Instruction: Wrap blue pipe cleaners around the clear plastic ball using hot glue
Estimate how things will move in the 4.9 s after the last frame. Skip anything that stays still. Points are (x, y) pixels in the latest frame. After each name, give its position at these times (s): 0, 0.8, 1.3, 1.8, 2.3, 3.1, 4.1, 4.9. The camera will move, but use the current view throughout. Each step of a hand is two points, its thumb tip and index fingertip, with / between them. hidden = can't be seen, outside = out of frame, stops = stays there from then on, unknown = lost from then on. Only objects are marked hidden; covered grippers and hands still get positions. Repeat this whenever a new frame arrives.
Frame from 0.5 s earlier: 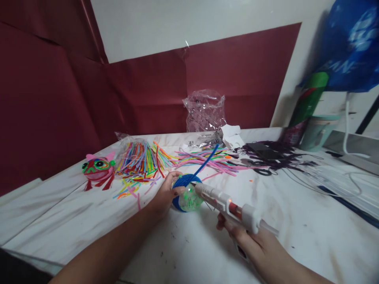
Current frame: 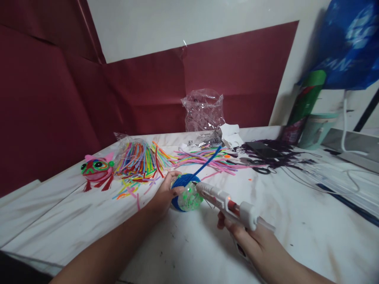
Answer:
white hot glue gun: (232, 208) (236, 207) (231, 210) (235, 206) (238, 203) (238, 201) (234, 206) (236, 204)
right hand: (228, 217)/(221, 226) (231, 217)/(224, 228) (229, 220)/(222, 229) (233, 216)/(226, 227) (234, 213)/(226, 228) (235, 211)/(224, 225) (229, 218)/(219, 229) (232, 213)/(222, 227)

